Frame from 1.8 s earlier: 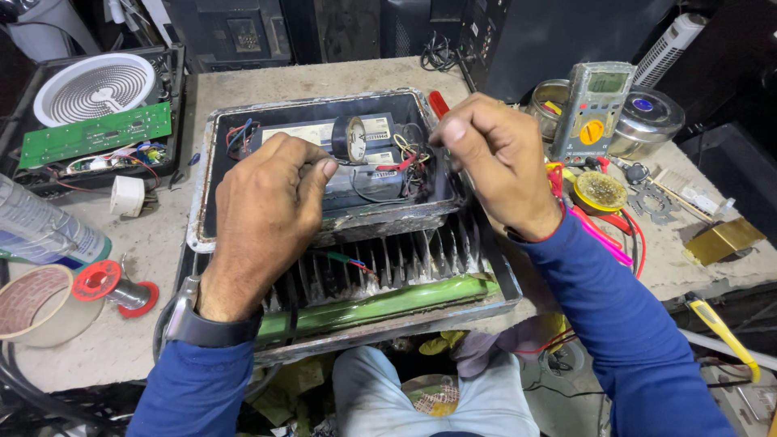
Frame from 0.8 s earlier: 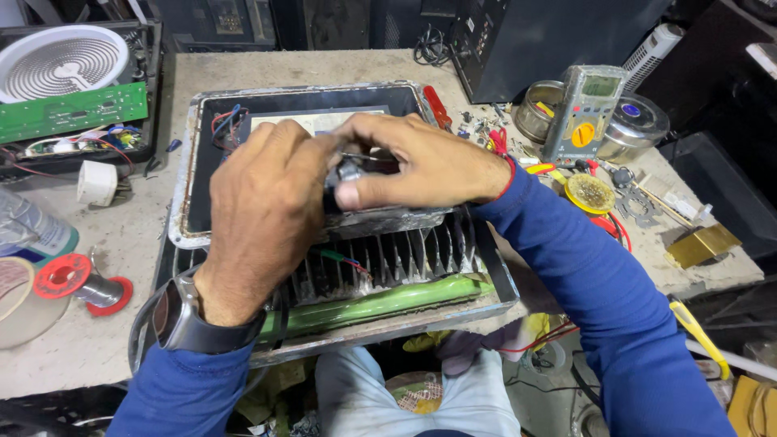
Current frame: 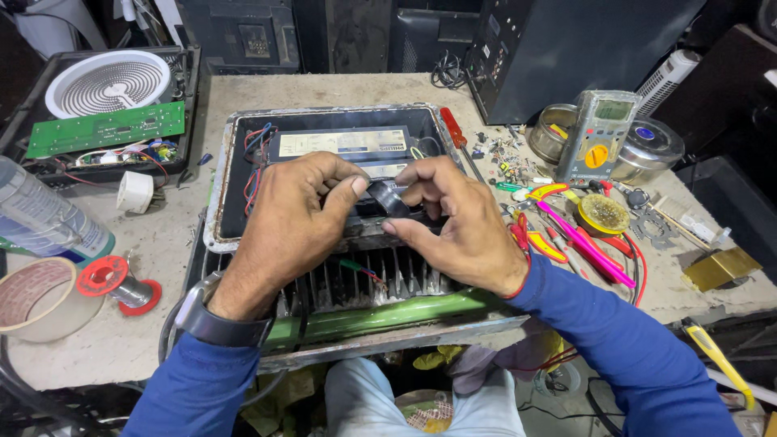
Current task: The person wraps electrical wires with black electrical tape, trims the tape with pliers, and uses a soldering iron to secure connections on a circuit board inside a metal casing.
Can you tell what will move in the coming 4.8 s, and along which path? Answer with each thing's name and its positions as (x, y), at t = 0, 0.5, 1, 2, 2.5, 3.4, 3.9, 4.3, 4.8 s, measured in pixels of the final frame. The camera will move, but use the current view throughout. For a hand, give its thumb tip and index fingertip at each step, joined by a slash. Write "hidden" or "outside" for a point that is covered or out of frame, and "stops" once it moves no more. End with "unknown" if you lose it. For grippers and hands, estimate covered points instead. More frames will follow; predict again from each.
black electrical tape roll: (388, 197) (414, 199) (405, 194) (389, 184) (406, 165) hidden hidden hidden hidden
black spliced wire: (368, 185) (385, 188) (370, 175) (374, 176) (385, 178) (403, 181) (401, 180) (392, 175) (394, 187)
left hand: (359, 184)/(357, 182) (372, 195)/(370, 185) (359, 203)/(361, 190) (369, 201)/(365, 189) (377, 192)/(378, 160) (394, 188)/(383, 180) (396, 188)/(386, 161) (375, 193)/(376, 187) (372, 208)/(374, 195)
right hand: (390, 227)/(405, 177) (432, 206)/(443, 161) (378, 171)/(371, 153) (368, 164)/(379, 142) (392, 196)/(384, 140) (403, 198)/(424, 189) (405, 187)/(416, 185) (397, 187)/(402, 188) (397, 200)/(404, 192)

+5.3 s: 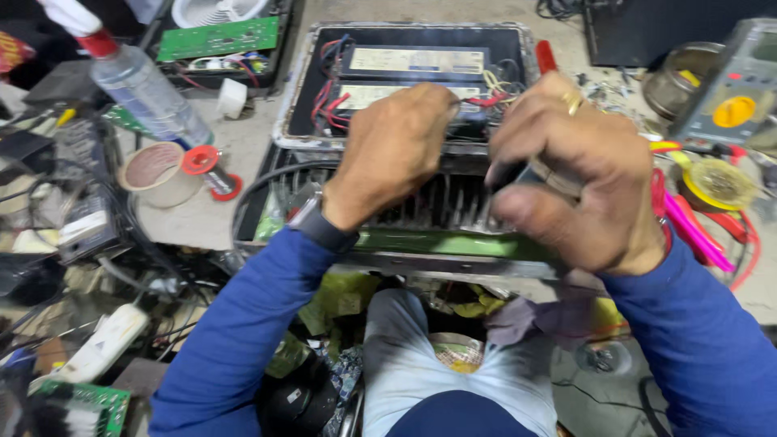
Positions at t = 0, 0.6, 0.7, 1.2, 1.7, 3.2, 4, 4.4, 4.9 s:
black electrical tape roll: (524, 178) (593, 183) (600, 197) stops
black spliced wire: (461, 107) (461, 105) (457, 91) (465, 71) (473, 91) (425, 106) stops
thin red wire: (323, 101) (323, 101) (323, 101) (323, 101) (323, 101) (378, 105) (401, 58) (437, 86) (372, 69)
thin cream wire: (493, 83) (493, 83) (493, 83) (505, 80) (509, 90) (496, 76) stops
left hand: (448, 110)/(449, 109) (458, 115)/(444, 109) (449, 94)/(437, 91) (449, 74)/(455, 66) (456, 96)/(459, 82) (354, 90)/(353, 66) (391, 66)/(390, 53) (425, 86)/(420, 76) (389, 57)/(387, 63)
right hand: (505, 196)/(502, 183) (582, 192)/(605, 172) (602, 149)/(624, 131) (528, 47)/(531, 37) (543, 41)/(538, 37) (571, 37)/(564, 42) (469, 75)/(469, 70) (466, 93)/(469, 87) (636, 47)/(655, 31)

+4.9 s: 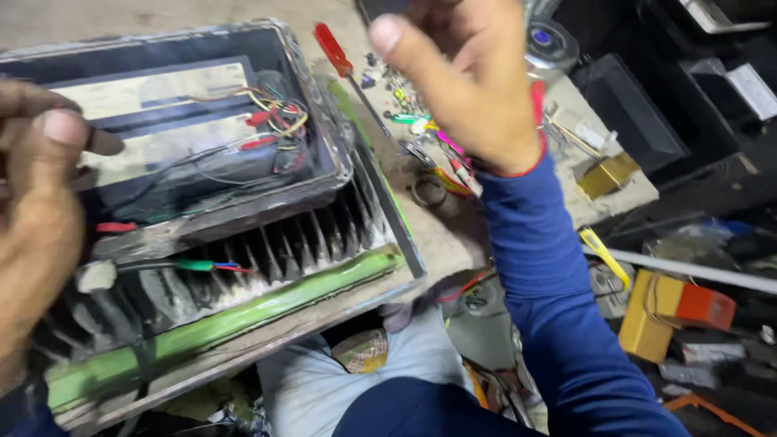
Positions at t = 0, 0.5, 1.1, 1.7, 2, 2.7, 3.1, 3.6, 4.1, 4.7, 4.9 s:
red and yellow handled pliers: (444, 172) (444, 172) (433, 79) (419, 127) (468, 75) (140, 113) (137, 126) (136, 125) outside (413, 74) (382, 123)
thin red wire: (73, 112) (53, 106) (35, 66) (63, 71) (58, 60) (103, 75) (98, 65) (89, 58) (133, 74) (187, 94) (229, 84)
left hand: (75, 101)/(83, 106) (25, 109)/(51, 95) (13, 71)/(26, 77) (41, 96)/(62, 103) (50, 87)/(73, 100) (61, 96)/(88, 74) (66, 90)/(89, 81) (86, 96)/(100, 90) (97, 67)/(35, 153) (162, 102)/(140, 82) (232, 105)/(216, 66)
right hand: (384, 42)/(395, 21) (428, 149)/(413, 98) (471, 66)/(470, 47) (411, 139)/(452, 71) (445, 90)/(489, 9) (225, 157)/(156, 57) (218, 159)/(168, 77) (207, 149)/(181, 88) outside (386, 120)/(394, 40) (377, 154)/(377, 55)

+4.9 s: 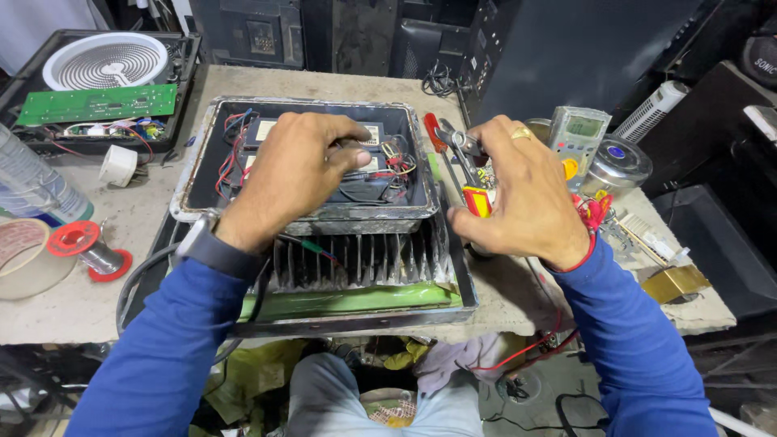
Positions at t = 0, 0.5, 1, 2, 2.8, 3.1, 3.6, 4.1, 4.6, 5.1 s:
red and yellow handled pliers: (470, 182) (475, 192) (476, 195) (465, 188) (490, 170) (501, 186) stops
thin red wire: (368, 144) (226, 164) (226, 164) (226, 164) (226, 164) (229, 157) (234, 147) (245, 140) (329, 148) (337, 149)
thin cream wire: (399, 163) (406, 159) (427, 141) (435, 149) (419, 137) (378, 154) (387, 146) (352, 121) (352, 140) (332, 142)
left hand: (370, 155)/(369, 132) (419, 134)/(415, 128) (429, 159)/(429, 153) (446, 165)/(444, 157) (425, 153)/(416, 125) (310, 103)/(307, 56) (231, 162)/(205, 126) (250, 155)/(222, 128) (332, 153)/(330, 140) (327, 155)/(326, 146)
right hand: (458, 208)/(476, 142) (467, 219)/(484, 160) (469, 229)/(484, 170) (455, 212)/(447, 174) (475, 186)/(507, 152) (474, 154)/(483, 137) (385, 137)/(388, 134) (363, 144)/(352, 128) (357, 154)/(352, 148) (356, 156)/(354, 151)

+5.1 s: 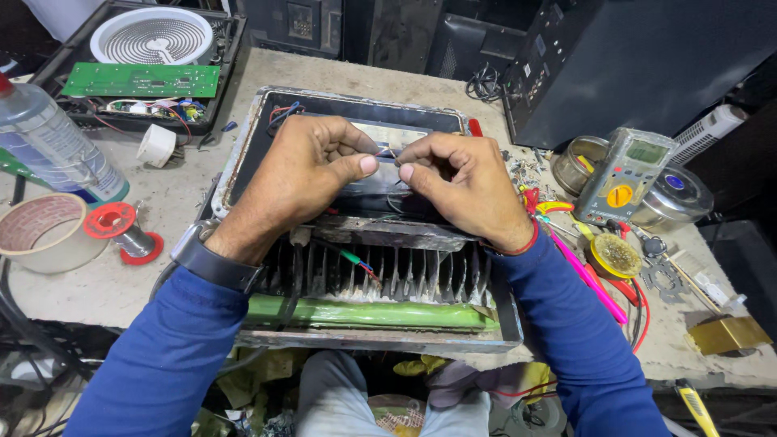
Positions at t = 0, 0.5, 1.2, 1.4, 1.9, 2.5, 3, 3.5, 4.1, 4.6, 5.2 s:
thin cream wire: (395, 157) (383, 160) (381, 164) (377, 166) (373, 166) (372, 171) (376, 170) (384, 174) (378, 169) (376, 169) (370, 169)
right hand: (407, 167)/(405, 161) (394, 172)/(392, 167) (393, 174)/(393, 165) (393, 168)/(393, 165) (390, 167)/(397, 165) (391, 168)/(396, 164) (395, 172)/(397, 153) (401, 179)/(409, 139) (394, 172)/(397, 161) (394, 171)/(398, 159) (393, 169)/(399, 165)

